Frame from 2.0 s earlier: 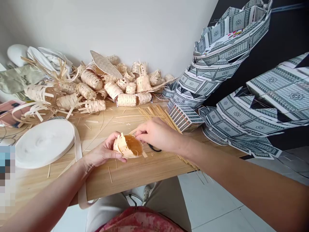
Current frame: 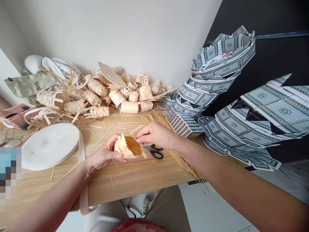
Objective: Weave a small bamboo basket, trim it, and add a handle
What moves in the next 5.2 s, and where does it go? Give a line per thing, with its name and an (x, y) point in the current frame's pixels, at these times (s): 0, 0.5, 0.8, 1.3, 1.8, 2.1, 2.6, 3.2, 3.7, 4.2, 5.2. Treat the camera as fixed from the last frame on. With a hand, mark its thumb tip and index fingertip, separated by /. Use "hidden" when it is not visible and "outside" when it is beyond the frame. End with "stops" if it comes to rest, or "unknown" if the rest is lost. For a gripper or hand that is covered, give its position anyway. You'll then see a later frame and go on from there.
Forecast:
small woven bamboo basket: (128, 147) (129, 149) (127, 147) (124, 145) (120, 134) (112, 128) (117, 127) (118, 130) (116, 134) (111, 130) (109, 141)
left hand: (122, 157)/(124, 141) (124, 159)/(123, 144) (123, 156)/(122, 142) (121, 156)/(120, 141) (114, 142)/(118, 131) (105, 126)/(116, 127) (109, 129)/(112, 121) (112, 133)/(113, 123) (118, 146)/(115, 127) (112, 142)/(108, 121) (99, 136)/(111, 125)
right hand: (137, 141)/(137, 145) (136, 141)/(137, 144) (136, 138)/(135, 142) (134, 135)/(135, 142) (128, 125)/(127, 131) (124, 128)/(122, 125) (118, 138)/(120, 122) (121, 136)/(122, 127) (121, 141)/(121, 128) (115, 135)/(117, 126) (124, 128)/(120, 130)

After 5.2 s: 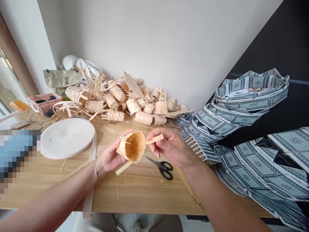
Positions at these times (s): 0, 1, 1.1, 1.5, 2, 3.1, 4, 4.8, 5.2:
small woven bamboo basket: (132, 147) (139, 154) (142, 157) (146, 158) (137, 143) (139, 147) (133, 145) (139, 145) (136, 143)
left hand: (121, 139)/(132, 131) (126, 157)/(137, 146) (130, 166)/(140, 145) (136, 165)/(141, 143) (132, 154)/(139, 135) (136, 161)/(138, 136) (125, 160)/(135, 135) (136, 163)/(140, 140) (131, 161)/(138, 138)
right hand: (157, 140)/(147, 139) (154, 140)/(153, 146) (152, 143)/(154, 148) (154, 147)/(157, 150) (148, 141)/(150, 135) (156, 140)/(153, 149) (147, 136)/(141, 144) (147, 133)/(147, 144) (142, 131)/(141, 140)

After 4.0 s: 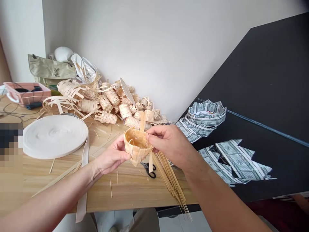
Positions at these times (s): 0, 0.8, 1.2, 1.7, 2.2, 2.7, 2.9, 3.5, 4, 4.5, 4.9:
small woven bamboo basket: (138, 146) (140, 146) (138, 144) (140, 146) (138, 143) (137, 144) (137, 146) (134, 149) (136, 146) (135, 140) (133, 140)
left hand: (132, 157)/(137, 137) (138, 161)/(139, 142) (134, 159)/(137, 140) (137, 158)/(139, 140) (137, 155)/(136, 137) (134, 156)/(136, 139) (134, 160)/(138, 146) (131, 164)/(138, 148) (133, 160)/(137, 140) (129, 141)/(130, 129) (131, 142)/(129, 131)
right hand: (150, 139)/(145, 144) (148, 136)/(147, 146) (145, 134)/(142, 142) (145, 136)/(141, 141) (144, 136)/(138, 138) (143, 137)/(139, 141) (144, 139)/(140, 144) (143, 139)/(140, 146) (143, 136)/(138, 141) (146, 142)/(139, 140) (141, 142)/(138, 137)

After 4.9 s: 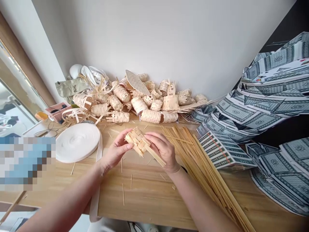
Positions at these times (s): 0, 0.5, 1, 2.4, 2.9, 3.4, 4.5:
small woven bamboo basket: (138, 141) (135, 137) (132, 135) (121, 130) (128, 135) (132, 138) (134, 141)
black-handled scissors: (183, 169) (183, 169) (183, 169) (169, 166) (166, 146) (144, 145) (143, 150)
left hand: (134, 144)/(133, 130) (131, 137)/(130, 127) (128, 136)/(125, 124) (122, 138)/(123, 127) (132, 144)/(130, 130) (137, 146)/(131, 134) (139, 150)/(133, 137)
right hand: (149, 141)/(143, 137) (153, 142)/(149, 137) (156, 140)/(147, 142) (180, 178)/(169, 172) (168, 158)/(162, 148) (149, 153)/(146, 142) (148, 154)/(149, 151)

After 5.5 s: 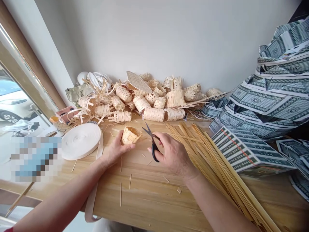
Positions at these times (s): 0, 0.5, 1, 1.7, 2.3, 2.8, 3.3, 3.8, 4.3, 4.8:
small woven bamboo basket: (130, 136) (129, 133) (126, 128) (134, 139) (126, 135) (131, 140) (133, 141) (133, 141) (127, 133) (130, 136)
black-handled scissors: (154, 142) (143, 145) (146, 143) (147, 143) (140, 147) (143, 148) (146, 147) (146, 146) (156, 143) (147, 147)
left hand: (137, 144)/(132, 132) (128, 136)/(133, 128) (129, 137)/(121, 122) (130, 138)/(135, 133) (130, 139)/(124, 126) (133, 142)/(126, 131) (138, 146)/(127, 135) (136, 145)/(127, 135) (130, 139)/(121, 122) (131, 145)/(127, 126)
right hand: (149, 147)/(151, 138) (147, 150)/(144, 141) (148, 148)/(148, 141) (145, 148)/(143, 133) (146, 151)/(142, 140) (144, 152)/(140, 139) (143, 153)/(143, 142) (143, 152)/(143, 147) (161, 149)/(154, 146) (154, 149)/(151, 147)

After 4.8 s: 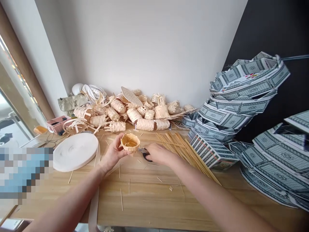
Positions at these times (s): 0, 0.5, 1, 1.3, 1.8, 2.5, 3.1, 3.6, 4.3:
small woven bamboo basket: (130, 143) (135, 147) (146, 162) (166, 187) (202, 225) (182, 207) (177, 194) (178, 210) (175, 184)
left hand: (131, 151)/(126, 134) (134, 157)/(130, 136) (141, 161)/(149, 153) (150, 194)/(179, 203) outside/(199, 228) (175, 200)/(175, 184) (172, 206)/(180, 195) (169, 207)/(166, 162) (184, 202)/(163, 170)
right hand: (149, 155)/(146, 153) (145, 144)/(143, 146) (157, 153)/(145, 147) (195, 183)/(169, 167) (231, 224)/(200, 195) (187, 185)/(188, 193) (190, 189)/(177, 179) (199, 205)/(173, 193) (200, 207)/(183, 193)

